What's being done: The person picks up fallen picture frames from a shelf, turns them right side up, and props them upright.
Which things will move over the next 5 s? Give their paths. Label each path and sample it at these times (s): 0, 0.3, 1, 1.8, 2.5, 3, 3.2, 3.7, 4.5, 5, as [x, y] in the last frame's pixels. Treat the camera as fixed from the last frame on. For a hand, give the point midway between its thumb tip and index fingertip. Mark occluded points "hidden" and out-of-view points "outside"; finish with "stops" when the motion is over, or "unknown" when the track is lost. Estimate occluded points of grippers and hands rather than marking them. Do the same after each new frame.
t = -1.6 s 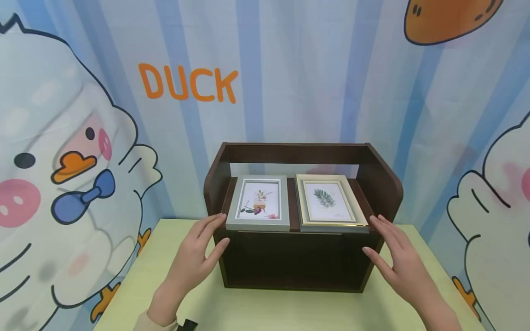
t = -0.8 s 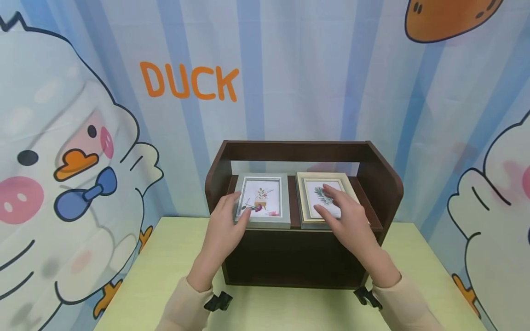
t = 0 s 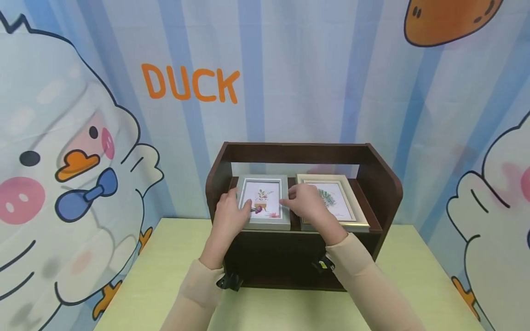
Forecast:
grey picture frame with flower print: [262, 201] [262, 200] [262, 196] [264, 182] [263, 179] [262, 177] [262, 177] stops
left hand: [245, 192] [240, 191] [239, 189] [238, 182] [239, 180] [239, 182] [239, 184] [241, 187] [244, 189] [249, 190]
right hand: [282, 201] [286, 200] [286, 191] [288, 184] [288, 181] [288, 182] [287, 182] [289, 178] [295, 170] [295, 165]

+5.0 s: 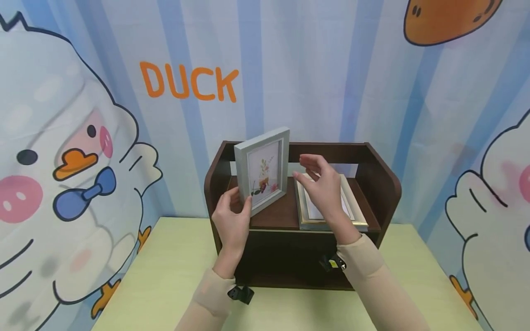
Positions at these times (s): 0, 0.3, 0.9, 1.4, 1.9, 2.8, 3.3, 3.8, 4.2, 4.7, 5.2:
grey picture frame with flower print: [263, 172] [263, 171] [265, 170] [267, 171] [269, 168] [272, 170] stops
left hand: [247, 189] [250, 190] [257, 193] [262, 195] [266, 196] [272, 199] [277, 202] [278, 203] [270, 204] [271, 207] [264, 206]
right hand: [294, 164] [294, 162] [295, 156] [292, 150] [287, 143] [273, 151] stops

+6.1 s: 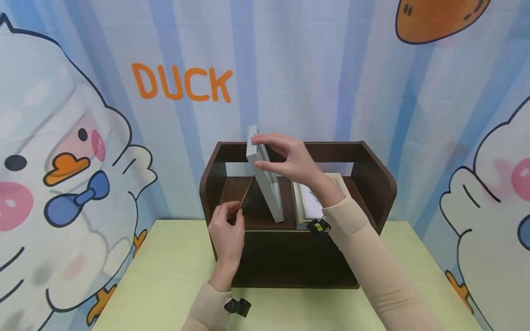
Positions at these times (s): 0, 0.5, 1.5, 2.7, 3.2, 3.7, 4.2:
left hand: [243, 203] [238, 202] [236, 202] [254, 181] [260, 180] [259, 180] [251, 179]
right hand: [257, 155] [252, 156] [249, 156] [265, 151] [262, 159] [262, 159] [265, 163]

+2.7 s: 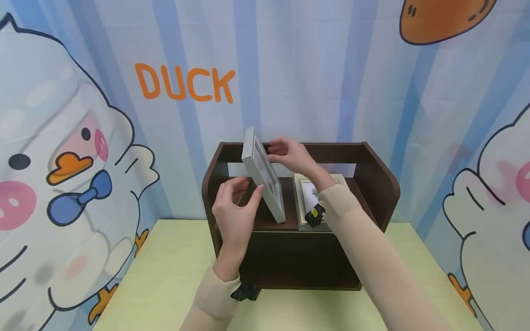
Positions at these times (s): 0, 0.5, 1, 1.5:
right hand: [267, 152] [264, 160] [264, 160] [267, 163]

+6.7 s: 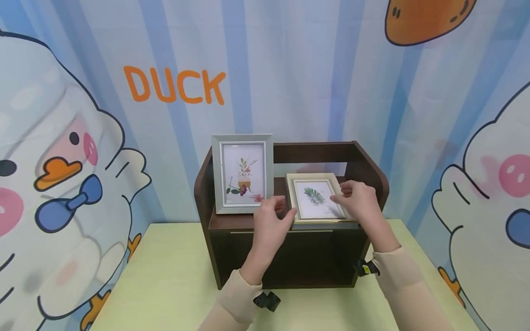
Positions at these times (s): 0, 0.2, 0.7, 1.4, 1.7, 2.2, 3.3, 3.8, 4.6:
gold picture frame with leaf print: [317, 200] [317, 200] [318, 200] [318, 198] [316, 198] [317, 193] [317, 184] [316, 180] [315, 176]
left hand: [288, 200] [290, 202] [294, 202] [291, 200] [290, 200] [289, 199] [288, 194] [286, 191] [285, 185]
right hand: [330, 190] [333, 192] [331, 196] [332, 190] [333, 188] [335, 187] [338, 180] [337, 176] [336, 173]

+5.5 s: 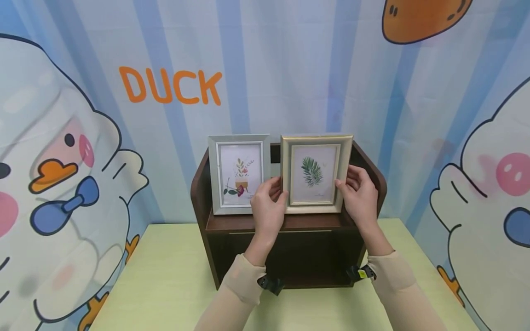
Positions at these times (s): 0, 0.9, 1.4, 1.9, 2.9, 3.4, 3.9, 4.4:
left hand: [282, 182] [283, 183] [284, 186] [287, 188] [295, 193] [297, 194] [300, 195] [304, 195]
right hand: [335, 172] [335, 172] [335, 172] [338, 167] [340, 156] [335, 152] [328, 145] [316, 148]

